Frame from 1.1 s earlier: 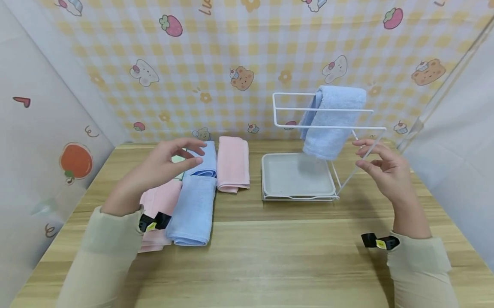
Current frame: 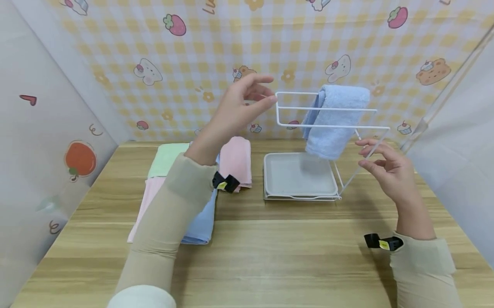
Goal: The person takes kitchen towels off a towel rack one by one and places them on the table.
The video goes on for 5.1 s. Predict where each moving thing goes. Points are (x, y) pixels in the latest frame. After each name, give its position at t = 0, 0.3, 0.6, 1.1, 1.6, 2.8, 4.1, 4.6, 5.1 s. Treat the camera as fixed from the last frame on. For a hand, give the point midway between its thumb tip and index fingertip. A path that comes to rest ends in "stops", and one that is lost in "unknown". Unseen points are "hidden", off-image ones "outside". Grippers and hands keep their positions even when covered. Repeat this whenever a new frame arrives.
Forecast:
light blue towel: (336, 120) (336, 120) (336, 120) (337, 121) (338, 121) (336, 113) (348, 100) (335, 90) (319, 93)
left hand: (272, 88) (299, 82) (319, 77) (340, 82) (338, 87) (336, 82) (344, 77) (318, 83) (294, 105)

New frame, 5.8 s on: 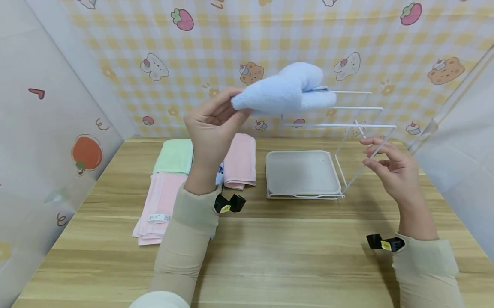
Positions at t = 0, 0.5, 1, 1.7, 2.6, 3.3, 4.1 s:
light blue towel: (286, 91) (253, 91) (228, 94) (218, 139) (237, 195) (238, 208) (245, 208)
left hand: (243, 98) (209, 88) (183, 91) (177, 116) (214, 165) (220, 174) (231, 175)

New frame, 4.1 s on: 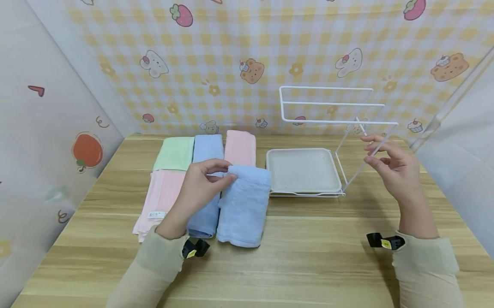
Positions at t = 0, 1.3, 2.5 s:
left hand: (231, 173) (224, 170) (235, 185)

